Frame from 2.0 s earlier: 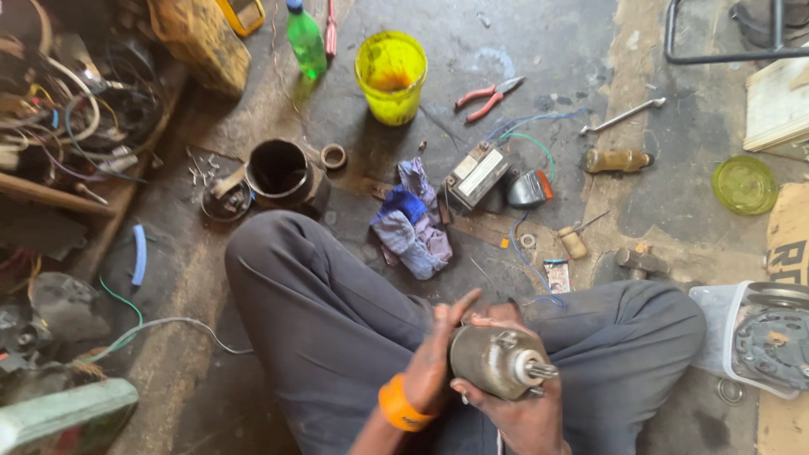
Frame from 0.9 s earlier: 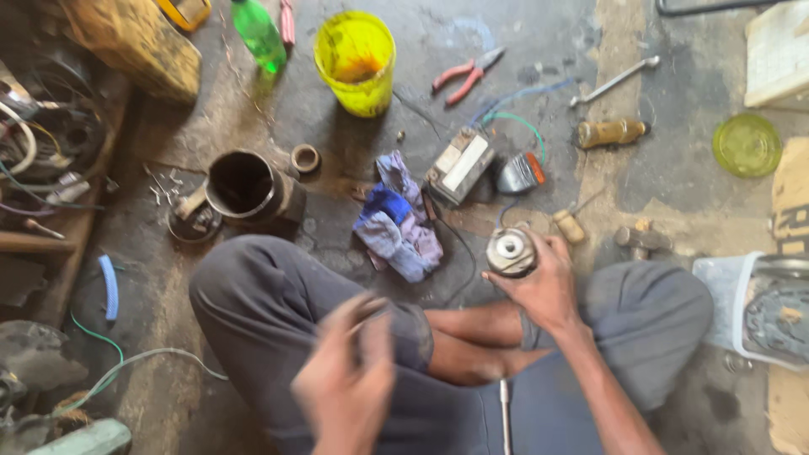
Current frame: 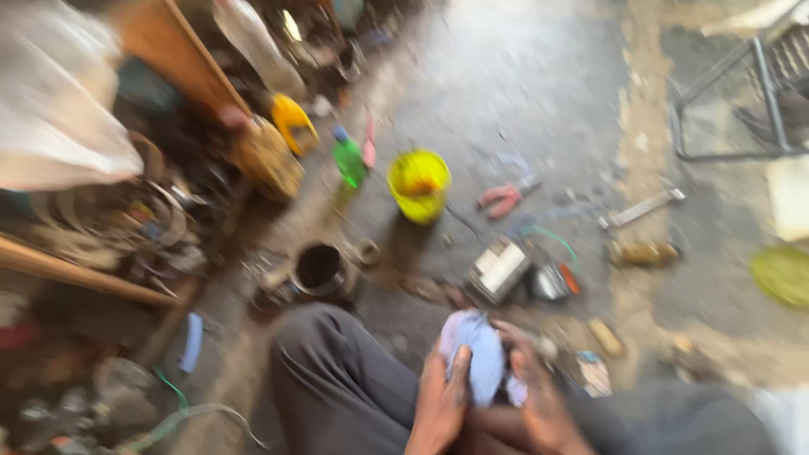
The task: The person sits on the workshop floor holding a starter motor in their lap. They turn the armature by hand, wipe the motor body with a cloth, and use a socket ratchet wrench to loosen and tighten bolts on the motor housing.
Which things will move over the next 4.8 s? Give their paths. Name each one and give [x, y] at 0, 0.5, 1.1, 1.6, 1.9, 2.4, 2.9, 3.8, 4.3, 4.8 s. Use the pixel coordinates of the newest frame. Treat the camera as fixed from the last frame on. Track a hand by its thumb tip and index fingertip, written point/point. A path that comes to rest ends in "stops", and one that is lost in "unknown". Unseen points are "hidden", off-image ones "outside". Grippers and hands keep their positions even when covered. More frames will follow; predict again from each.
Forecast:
metal starter motor: [540, 348] [540, 348] [540, 348] [540, 348] [540, 348] [540, 348] [540, 348] [531, 340] [572, 414] [533, 400]
blue cloth rag: [478, 354] outside [487, 381] [450, 454] [459, 444] outside [565, 449] [529, 363] [580, 450] [567, 452]
left hand: [462, 351]/[453, 327] [400, 349]/[457, 319] [489, 403]/[498, 372] [459, 363]/[469, 325] [414, 393]/[467, 357] [478, 447]/[471, 396] [543, 390]/[552, 356] [480, 370]/[480, 363] [475, 370]/[443, 319] [506, 427]/[497, 356]
right hand: [514, 360]/[497, 344] outside/[466, 444] [524, 359]/[510, 318] outside/[477, 386] [468, 413]/[468, 369] [476, 399]/[490, 347] outside/[591, 417] [530, 369]/[537, 334] [554, 431]/[556, 407] [527, 437]/[530, 409]

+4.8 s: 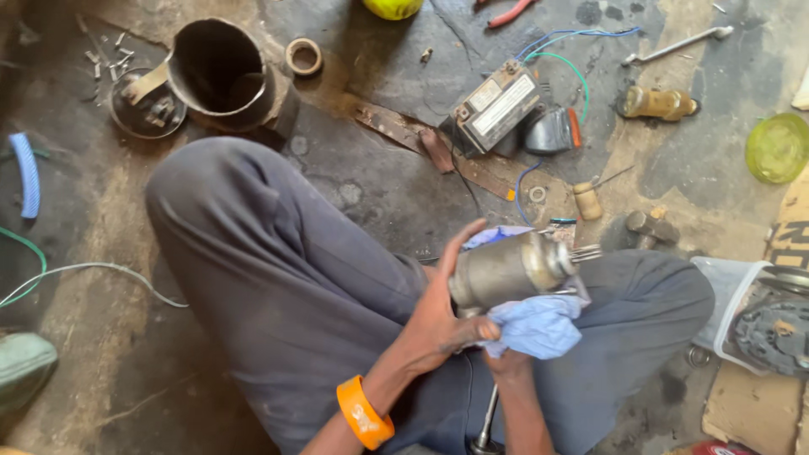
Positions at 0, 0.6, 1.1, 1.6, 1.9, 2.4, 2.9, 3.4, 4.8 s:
metal starter motor: [512, 270] [488, 291] [502, 324] [582, 352] [644, 374] [530, 268] [509, 234] [521, 243] [520, 297]
blue cloth rag: [533, 318] [570, 331] [541, 359] [553, 393] [552, 390] [511, 343] [487, 296] [486, 307] [467, 338]
socket ratchet wrench with extension: [485, 432] [485, 432] [485, 432] [485, 432] [485, 432] [485, 432] [488, 424] [661, 430] [654, 382]
left hand: [500, 317]/[487, 225] [460, 312]/[507, 262] [477, 315]/[514, 322] [416, 236]/[441, 224] [491, 238]/[541, 244] [479, 270]/[516, 263] [461, 216]/[493, 229] [481, 239]/[504, 243] [526, 319]/[516, 310]
right hand: [491, 302]/[497, 272] [595, 320]/[586, 290] [563, 306]/[529, 293] [556, 361]/[524, 318] [590, 309]/[534, 298] [586, 340]/[597, 301] outside/[488, 434] outside/[649, 418] [659, 423]/[643, 369]

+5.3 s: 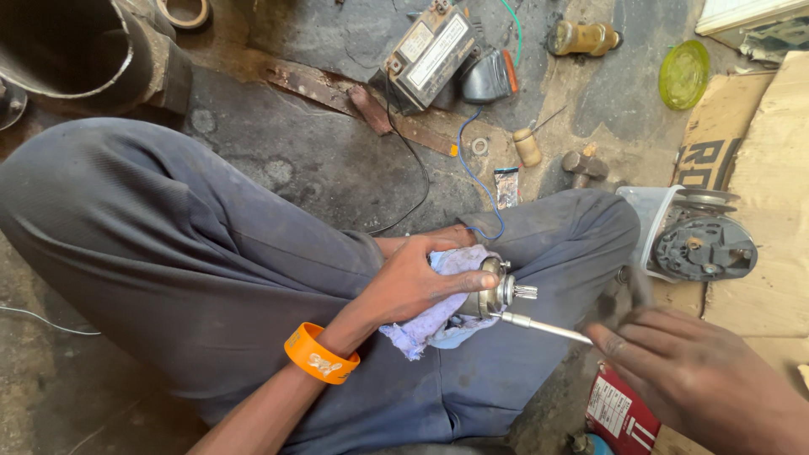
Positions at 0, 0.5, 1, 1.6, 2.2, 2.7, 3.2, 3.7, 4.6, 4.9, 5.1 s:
metal starter motor: [483, 288] [489, 297] [490, 304] [487, 306] [489, 302] [490, 290] [487, 300] [488, 297] [478, 295] stops
blue cloth rag: [432, 312] [440, 321] [440, 327] [440, 327] [439, 324] [440, 320] [440, 324] [440, 325] [435, 323] stops
socket ratchet wrench with extension: [604, 337] [575, 349] [582, 328] [598, 337] [638, 367] [670, 346] [644, 364] [658, 364] [699, 425] [696, 419] [680, 406]
left hand: [492, 285]/[469, 282] [501, 300]/[465, 273] [500, 305]/[459, 275] [498, 301]/[453, 270] [495, 291]/[467, 286] [490, 286]/[482, 274] [492, 289]/[483, 286] [490, 287]/[483, 286] [480, 281]/[479, 280] stops
right hand: [619, 368]/[595, 323] [583, 365]/[575, 344] [581, 345]/[566, 324] [602, 377]/[573, 331] [621, 389]/[594, 323] [646, 375]/[620, 314] [631, 389]/[606, 348] [637, 383]/[618, 334] [671, 424]/[604, 378] [662, 433]/[611, 379] [651, 437]/[617, 378]

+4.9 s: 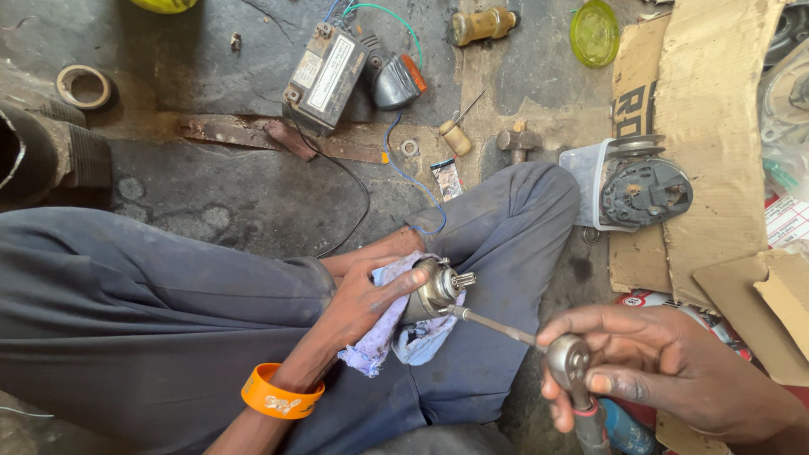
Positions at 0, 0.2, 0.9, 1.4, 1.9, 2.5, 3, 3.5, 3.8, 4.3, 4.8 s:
metal starter motor: [429, 289] [431, 288] [439, 297] [439, 304] [439, 304] [436, 305] [434, 303] [431, 297] [429, 289] [439, 304] [440, 296]
socket ratchet wrench with extension: [564, 359] [571, 350] [559, 322] [543, 330] [527, 329] [543, 319] [511, 320] [547, 352] [557, 368] [581, 307] [592, 350]
left hand: [423, 276]/[428, 275] [424, 277]/[426, 277] [433, 286]/[435, 280] [442, 299]/[431, 294] [444, 298]/[415, 280] [442, 295]/[419, 287] [441, 295]/[422, 290] [436, 293]/[404, 276] [427, 282]/[416, 275] [433, 287]/[442, 284] [425, 270]/[447, 274]
right hand: [591, 380]/[546, 340] [592, 386]/[559, 338] [567, 339]/[542, 303] [555, 347]/[542, 335] [536, 341]/[526, 330] [528, 338]/[520, 316] [562, 353]/[521, 310] [515, 364]/[507, 335] [549, 419]/[516, 349] [601, 321]/[560, 296] [562, 357]/[543, 336]

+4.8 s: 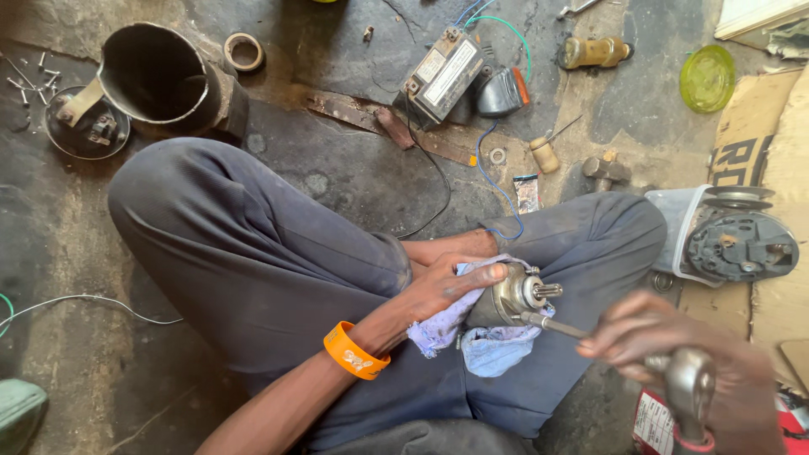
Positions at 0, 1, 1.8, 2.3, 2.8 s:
metal starter motor: [508, 297] [514, 303] [514, 311] [501, 273] [512, 291]
blue cloth rag: [465, 326] [472, 332] [470, 332] [462, 303] [466, 316]
socket ratchet wrench with extension: [676, 373] [714, 335] [668, 291] [635, 357] [492, 355]
left hand: [501, 269]/[517, 280] [506, 275]/[521, 289] [510, 287]/[521, 290] [492, 259]/[498, 254] [512, 278]/[510, 281]
right hand: [640, 374]/[621, 351] [633, 349]/[632, 331] [607, 334]/[622, 289] [593, 372]/[595, 360] [558, 365]/[558, 343]

